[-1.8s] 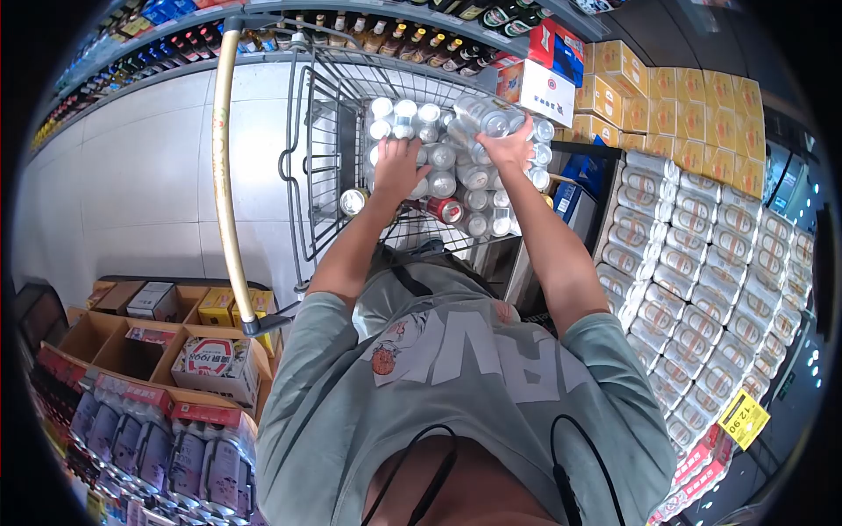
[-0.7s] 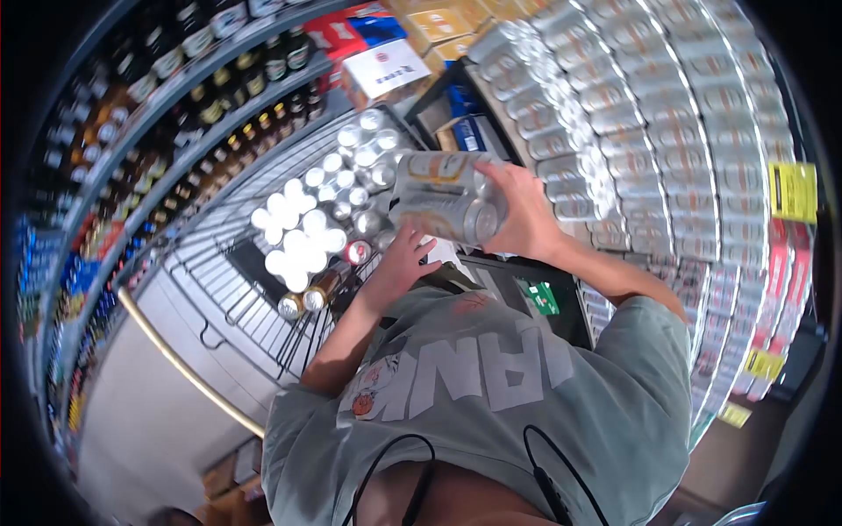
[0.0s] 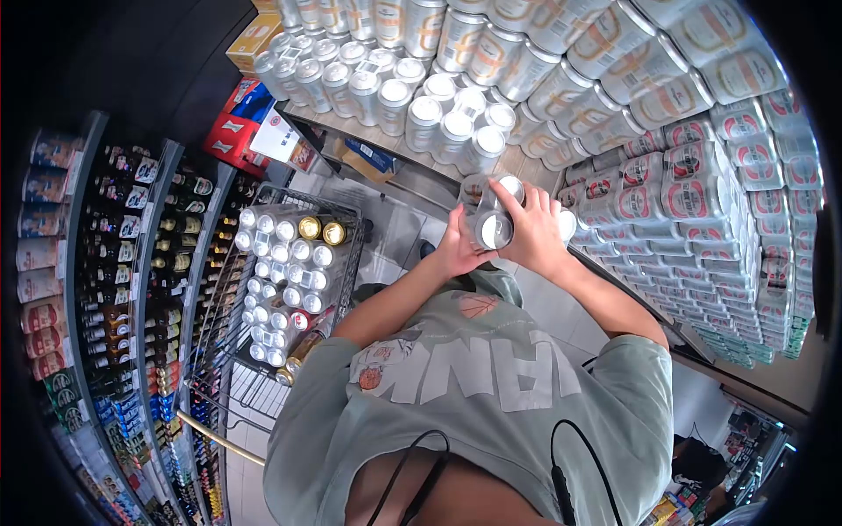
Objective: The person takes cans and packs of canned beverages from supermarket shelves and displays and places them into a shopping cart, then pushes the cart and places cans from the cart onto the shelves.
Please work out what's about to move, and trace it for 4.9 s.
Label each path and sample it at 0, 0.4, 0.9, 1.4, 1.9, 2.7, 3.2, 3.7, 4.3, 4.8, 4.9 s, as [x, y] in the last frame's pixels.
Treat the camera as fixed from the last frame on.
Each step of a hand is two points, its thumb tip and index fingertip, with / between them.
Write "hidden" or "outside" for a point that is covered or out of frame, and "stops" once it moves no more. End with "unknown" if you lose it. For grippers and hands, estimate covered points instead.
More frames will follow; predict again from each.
wire shopping cart with yellow handle: [276, 316] [276, 316] [276, 316] [276, 316] [292, 328] [312, 335] [309, 348] [301, 366] [287, 390] [284, 410] [282, 412]
shrink-wrapped six-pack of silver cans: [510, 214] [550, 180] [565, 157] [533, 180] [533, 180] hidden hidden hidden hidden hidden hidden
left hand: [459, 203]/[494, 208] [496, 173]/[535, 190] [507, 164]/[540, 175] [371, 283]/[375, 270] [260, 432]/[252, 442] [251, 420]/[262, 431] [248, 433]/[259, 442] [250, 452]/[259, 457] [261, 482]/[272, 486] [272, 498]/[281, 504] [273, 501]/[282, 507]
right hand: [506, 247]/[493, 180] [535, 204]/[533, 149] [540, 204]/[541, 173] [435, 244]/[430, 250] [319, 220]/[318, 226] [294, 213]/[304, 220] [292, 236]/[304, 237] [271, 267]/[282, 265] [237, 316]/[248, 311] [221, 349]/[232, 343] [218, 355]/[228, 348]

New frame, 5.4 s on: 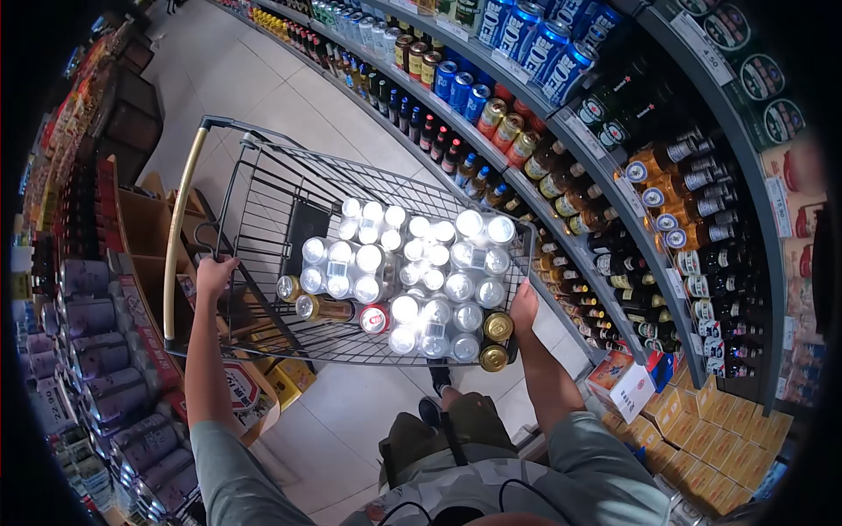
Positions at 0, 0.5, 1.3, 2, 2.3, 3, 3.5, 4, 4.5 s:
wire shopping cart with yellow handle: [362, 260] [302, 198] [244, 141] [217, 112] [213, 108] [204, 91] [204, 93] [198, 98] [198, 98]
gold beer can with silver lid: [289, 288] [289, 288] [289, 288] [289, 288] [289, 288] [289, 288] [289, 288] [289, 288] [255, 247]
gold beer can with silver lid: [324, 309] [324, 309] [324, 309] [324, 309] [324, 309] [324, 309] [324, 309] [324, 309] [172, 103]
left hand: [236, 260]/[228, 269] [193, 206]/[189, 215] [159, 157]/[159, 167] [145, 137]/[146, 144] [142, 132]/[143, 141] [144, 109]/[144, 113] [144, 108]/[140, 116] [142, 92]/[138, 86] [167, 119]/[166, 110]
right hand: [525, 281]/[519, 289] [467, 201]/[467, 215] [366, 93]/[372, 105] [310, 41]/[317, 51] [299, 36]/[306, 45] [275, 17]/[282, 25] [274, 19]/[284, 23] [173, 50]/[177, 51] [173, 107]/[178, 96]

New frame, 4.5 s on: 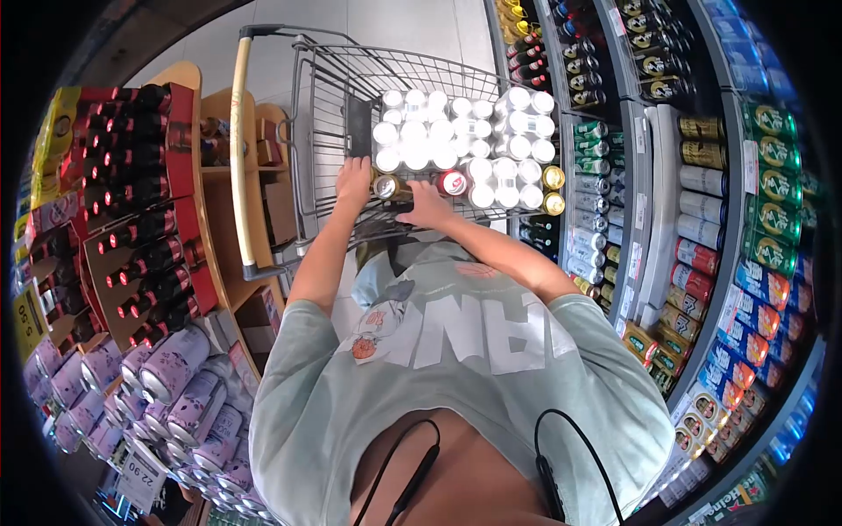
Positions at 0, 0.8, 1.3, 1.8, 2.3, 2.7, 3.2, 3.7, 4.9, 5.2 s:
gold beer can with silver lid: [334, 204] [371, 183] [371, 163] [559, 196] [630, 263] [664, 279] [656, 280] [659, 286] [657, 296] [657, 296]
gold beer can with silver lid: [393, 189] [401, 193] [507, 240] [561, 330] [635, 354] [672, 333] [668, 314] [661, 313] [650, 317] [650, 317]
left hand: [362, 183]/[366, 159] [371, 177]/[378, 158] [426, 183]/[422, 142] [628, 296]/[658, 262] [661, 329]/[682, 315] [684, 322]/[701, 315] [681, 312]/[697, 308] [681, 320]/[697, 313] [456, 229]/[455, 221] [430, 198]/[428, 178]
right hand: [398, 217]/[408, 183] [397, 204]/[416, 178] [527, 258]/[547, 252] [583, 358]/[595, 355] [651, 382]/[660, 377] [685, 350]/[693, 346] [684, 326]/[692, 318] [676, 326]/[685, 319] [506, 311]/[516, 299] [460, 194]/[478, 168]

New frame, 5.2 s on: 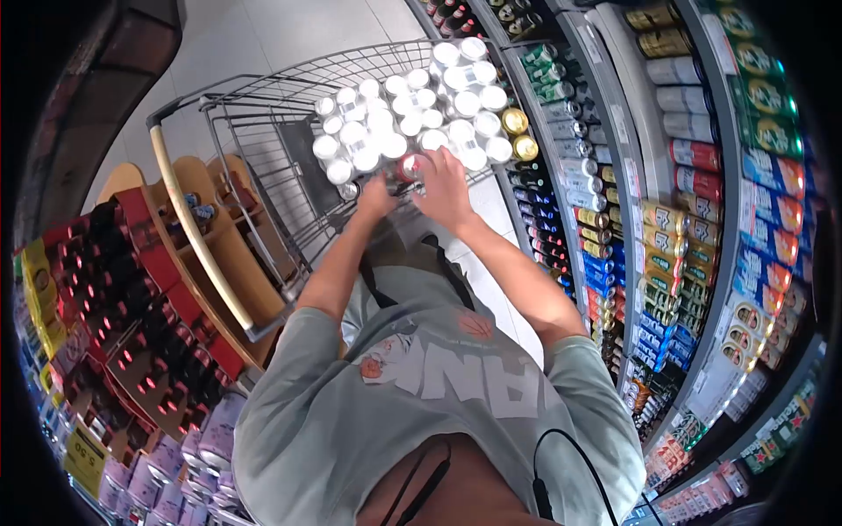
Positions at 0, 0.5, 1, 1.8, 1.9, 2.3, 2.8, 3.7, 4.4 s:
red Budweiser can: [410, 168] [416, 184] [413, 193] [519, 308] [533, 310] [601, 272] [679, 196] [667, 180] [664, 192]
red Budweiser can: hidden hidden hidden [464, 219] [501, 207] [632, 188] [674, 157] [671, 161] [662, 167]
left hand: [394, 199]/[385, 179] [401, 164]/[399, 159] [406, 170]/[402, 157] [489, 226]/[475, 212] [521, 209]/[518, 198] [673, 179]/[667, 181] [702, 169]/[697, 151] [699, 172]/[700, 156] [690, 166]/[690, 155]
right hand: [414, 192]/[421, 158] [409, 169]/[403, 137] [416, 194]/[419, 161] [545, 355]/[572, 343] [554, 353]/[580, 342] [634, 315]/[655, 301] [711, 226]/[723, 212] [696, 201]/[710, 187] [718, 225]/[718, 214]

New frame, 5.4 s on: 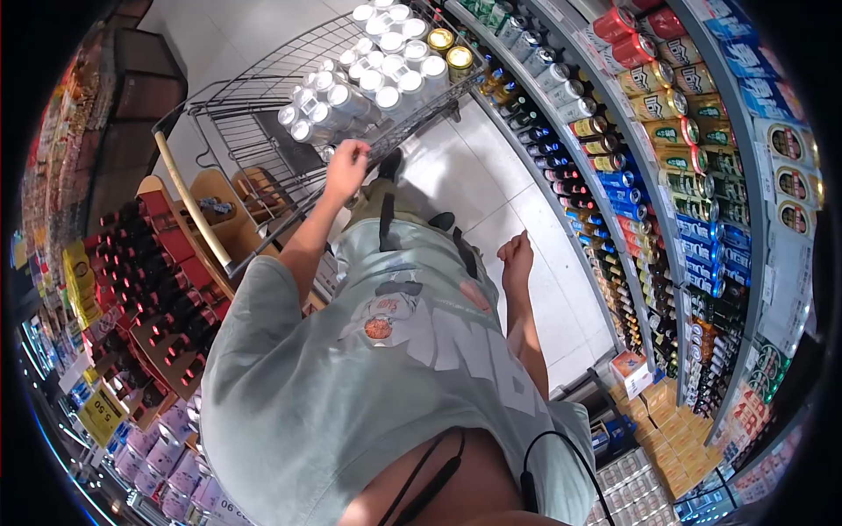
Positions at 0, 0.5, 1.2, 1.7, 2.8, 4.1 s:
silver beer can with dark rim: [328, 154] [323, 140] hidden hidden [314, 137] outside
silver beer can with dark rim: hidden [346, 136] hidden hidden [322, 86] outside
left hand: [364, 153]/[365, 150] [326, 154]/[318, 139] [333, 143]/[327, 141] [338, 150]/[328, 146] [315, 136]/[310, 120] outside
right hand: [523, 230]/[515, 249] [366, 116]/[371, 117] [324, 137]/[330, 135] [322, 130]/[326, 129] [324, 94]/[315, 68] outside

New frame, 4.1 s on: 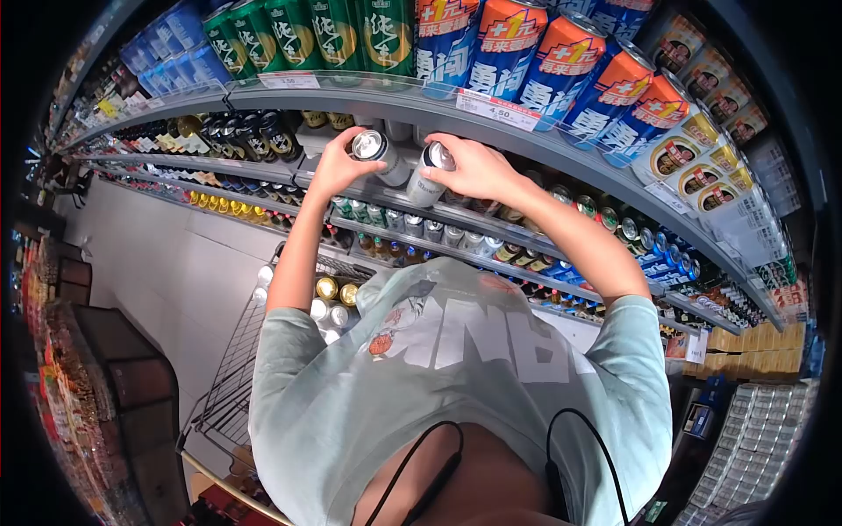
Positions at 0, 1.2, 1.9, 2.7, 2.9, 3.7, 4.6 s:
silver beer can with dark rim: [379, 156] [406, 168] stops
left hand: [382, 164]/[370, 130] [360, 133]/[364, 144] outside unknown
right hand: [429, 174]/[432, 143] [426, 159]/[426, 125] [458, 361]/[456, 338] [460, 439]/[455, 427] [457, 437]/[453, 425] [366, 371]/[360, 351] [349, 301]/[334, 278]

